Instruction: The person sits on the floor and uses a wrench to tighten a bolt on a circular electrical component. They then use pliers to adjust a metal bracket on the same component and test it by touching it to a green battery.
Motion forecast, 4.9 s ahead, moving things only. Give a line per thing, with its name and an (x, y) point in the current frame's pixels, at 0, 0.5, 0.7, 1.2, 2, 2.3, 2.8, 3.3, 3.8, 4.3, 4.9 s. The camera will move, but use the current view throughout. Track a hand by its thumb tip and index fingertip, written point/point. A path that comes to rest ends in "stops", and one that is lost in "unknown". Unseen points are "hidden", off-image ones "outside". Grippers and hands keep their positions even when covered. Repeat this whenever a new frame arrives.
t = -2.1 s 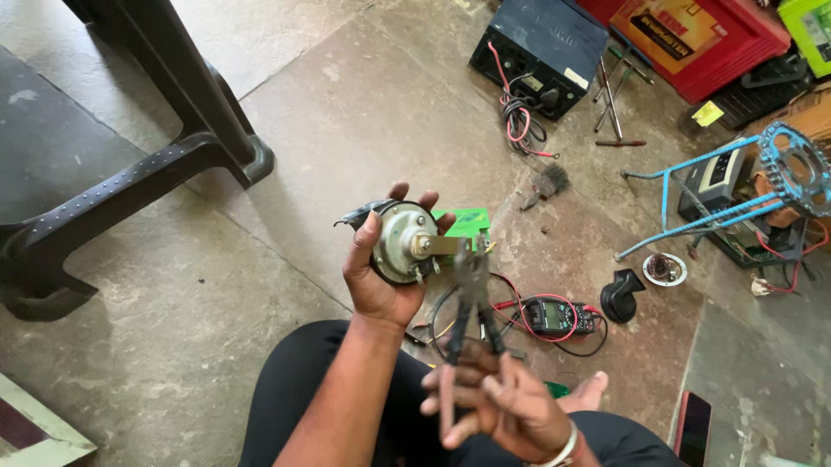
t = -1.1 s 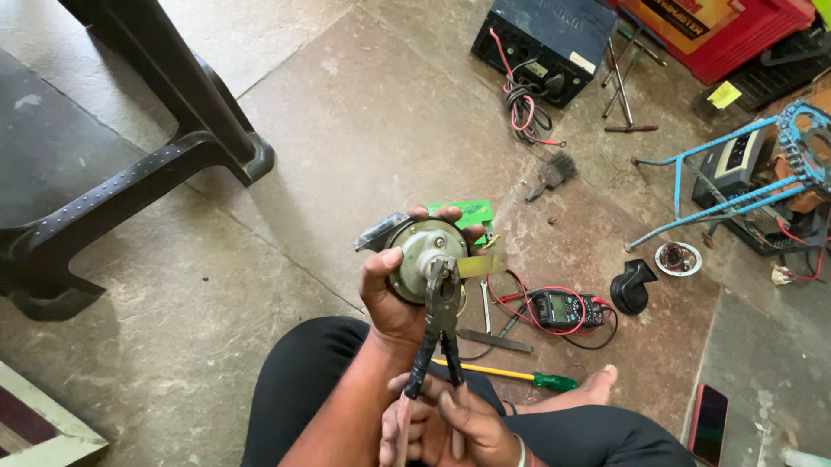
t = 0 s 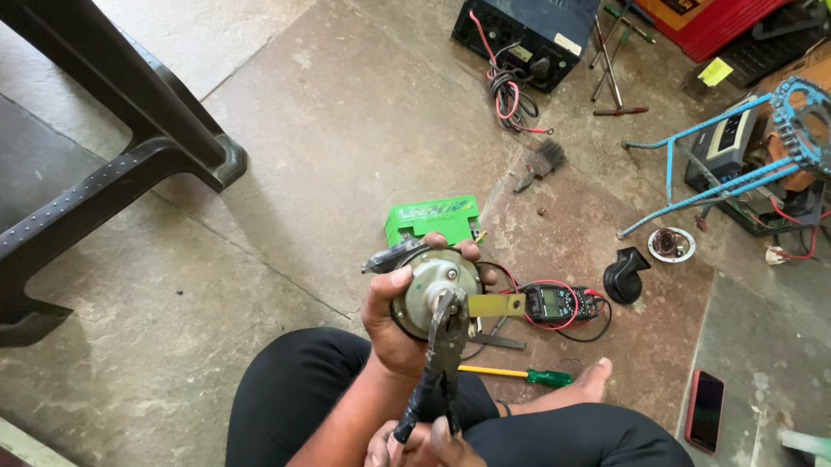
round black and silver horn with metal bracket: (436, 293) (428, 295) (427, 297) (425, 296) (455, 351) (446, 332) (401, 246) (361, 234) (424, 254) (451, 274) (459, 276)
pliers with black-taped red handles: (441, 363) (439, 367) (439, 366) (436, 369) (478, 427) (487, 403) (473, 278) (403, 331) (403, 338) stops
left hand: (399, 271)/(441, 240) (396, 273)/(440, 244) (397, 275)/(441, 246) (393, 276)/(439, 246) (464, 311)/(505, 327) (467, 335)/(482, 345) (410, 214)/(398, 216) (314, 212)/(349, 190) (429, 254)/(437, 204) (413, 241)/(447, 219) (419, 257)/(460, 231)
right hand: (454, 418)/outside (449, 426)/outside (442, 430)/outside (425, 442)/outside outside (517, 446)/(521, 466) (514, 299)/(503, 253) (402, 343)/(394, 320) (484, 245)/(466, 239) (481, 271)/(473, 242) (479, 293)/(476, 256)

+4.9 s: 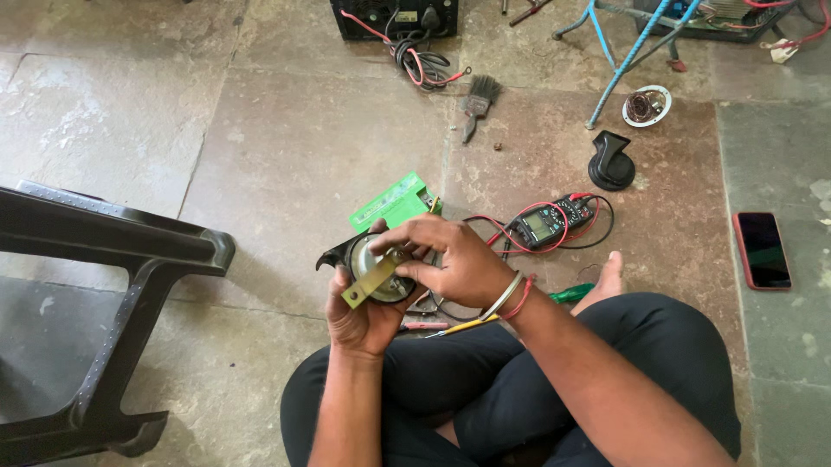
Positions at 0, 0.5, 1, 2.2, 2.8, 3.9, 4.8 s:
round black and silver horn with metal bracket: (380, 269) (369, 254) (363, 257) (407, 247) (375, 244) (384, 279) (411, 277)
left hand: (333, 274)/(379, 224) (354, 265)/(355, 227) (339, 261)/(364, 236) (411, 269)/(390, 228) (380, 258)/(363, 233) (363, 306)/(376, 234) (413, 321)/(402, 243)
right hand: (402, 275)/(377, 248) (398, 249)/(387, 229) (397, 254)/(388, 233) (428, 205)/(425, 206) (401, 250)/(390, 218) (410, 281)/(391, 223) (428, 234)/(424, 226)

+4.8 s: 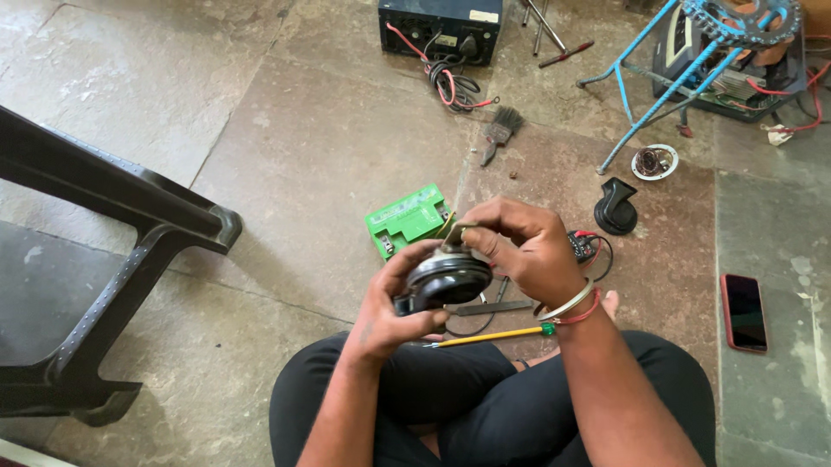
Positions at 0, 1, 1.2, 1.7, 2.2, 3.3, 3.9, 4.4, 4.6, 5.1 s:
round black and silver horn with metal bracket: (447, 276) (436, 268) (433, 266) (403, 255) (416, 259) (381, 261) (394, 263) (376, 256) (368, 250) (387, 267)
left hand: (443, 318)/(439, 243) (437, 289)/(428, 237) (426, 279)/(423, 236) (400, 266)/(408, 233) (429, 278)/(395, 229) (391, 280)/(370, 225) (406, 274)/(380, 225) (389, 262)/(362, 223) (380, 260)/(358, 221) (402, 285)/(374, 231)
right hand: (472, 237)/(468, 230) (466, 220)/(464, 214) (464, 222)/(462, 214) (434, 252)/(440, 214) (442, 268)/(438, 234) (454, 285)/(441, 230) (434, 304)/(426, 254) (459, 280)/(453, 244) (450, 284)/(446, 263) (469, 280)/(485, 267)

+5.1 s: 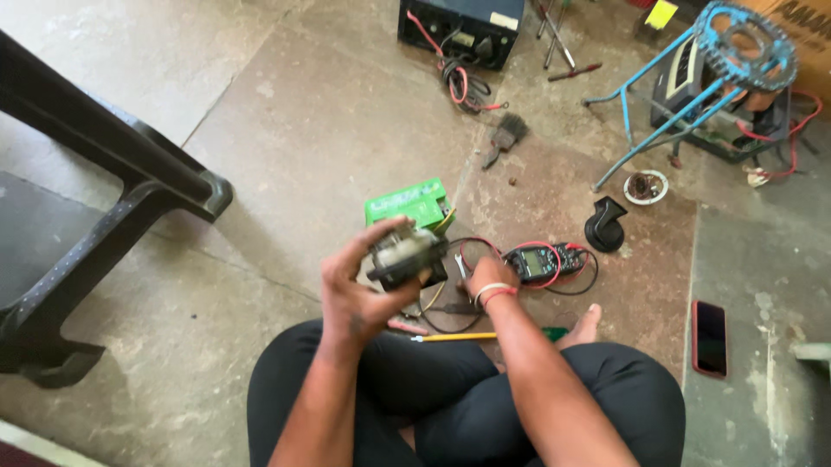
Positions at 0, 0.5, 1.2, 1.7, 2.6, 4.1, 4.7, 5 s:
round black and silver horn with metal bracket: (408, 257) (455, 287) (495, 330) (496, 322) (471, 267) (428, 278) (415, 264) (367, 249)
pliers with black-taped red handles: (400, 326) (400, 326) (400, 326) (400, 326) (400, 326) (400, 326) (400, 326) (433, 319)
left hand: (420, 277)/(400, 219) (452, 315)/(448, 246) (490, 356)/(487, 239) (483, 353)/(492, 269) (483, 288)/(473, 225) (425, 253)/(433, 229) (377, 241)/(417, 201) (323, 225)/(358, 198)
right hand: (462, 284)/(479, 273) (470, 236)/(467, 232) (510, 305)/(510, 293) (511, 293)/(505, 285) (488, 228)/(477, 230) (470, 262)/(466, 229) (420, 328)/(423, 309) (420, 329)/(422, 317)

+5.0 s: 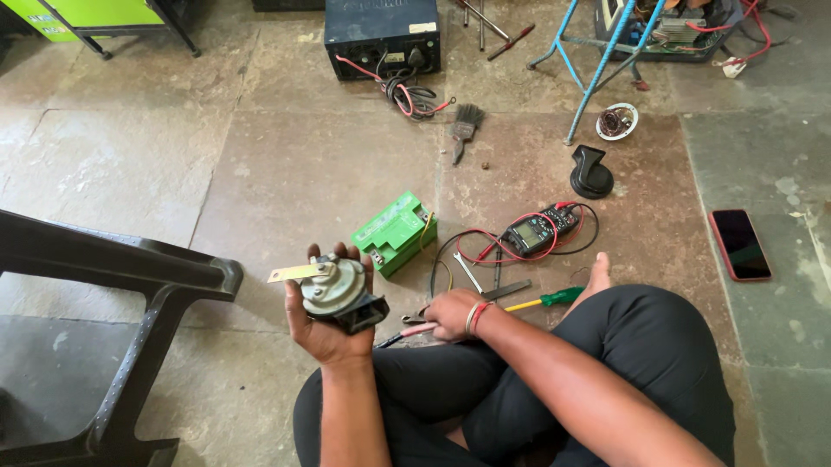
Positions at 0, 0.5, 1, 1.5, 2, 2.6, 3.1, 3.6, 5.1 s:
round black and silver horn with metal bracket: (336, 289) (328, 290) (317, 295) (343, 295) (358, 301) (355, 311) (359, 307) (358, 306) (363, 281)
pliers with black-taped red handles: (404, 333) (393, 318) (410, 144) (433, 227) (430, 269) (429, 279) (437, 280) (436, 282) (438, 321)
yellow screwdriver with green handle: (518, 306) (504, 287) (506, 303) stops
left hand: (285, 285)/(315, 248) (272, 287)/(301, 247) (263, 310)/(286, 244) (277, 291)/(316, 244) (301, 270)/(356, 245) (309, 276)/(349, 253) (324, 283)/(352, 254) (348, 290)/(353, 254) (397, 276)/(329, 251)
right hand: (437, 337)/(436, 325) (413, 286)/(428, 299) (496, 210)/(468, 202) (444, 288)/(418, 264) (475, 285)/(422, 244) (473, 282)/(419, 246) (444, 297)/(432, 258) (448, 304)/(429, 270) (463, 351)/(423, 351)

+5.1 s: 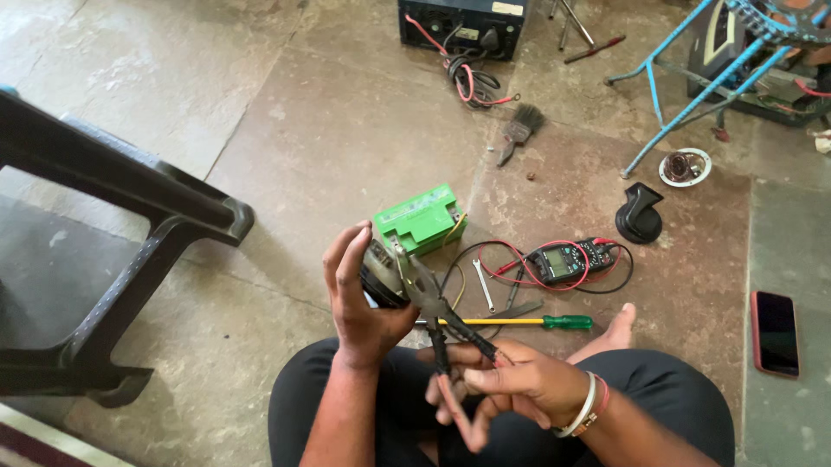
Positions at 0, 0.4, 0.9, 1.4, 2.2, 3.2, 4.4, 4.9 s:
round black and silver horn with metal bracket: (386, 271) (407, 265) (405, 265) (381, 270) (362, 268) (373, 271) (338, 257) (337, 268)
pliers with black-taped red handles: (445, 324) (450, 322) (451, 324) (428, 341) (425, 332) (432, 338) (418, 348) (426, 342)
left hand: (421, 273)/(359, 231) (426, 298)/(390, 212) (330, 250)/(413, 255) (345, 265)/(400, 244) (315, 252)/(359, 224) (355, 263)/(369, 230) (328, 242)/(320, 221) (327, 244)/(298, 214)
right hand: (473, 374)/(428, 358) (456, 368)/(435, 346) (457, 367)/(447, 350) (443, 377)/(430, 334) (430, 371)/(424, 346) (426, 370)/(443, 388) (425, 399)/(395, 383) (430, 375)/(404, 377)

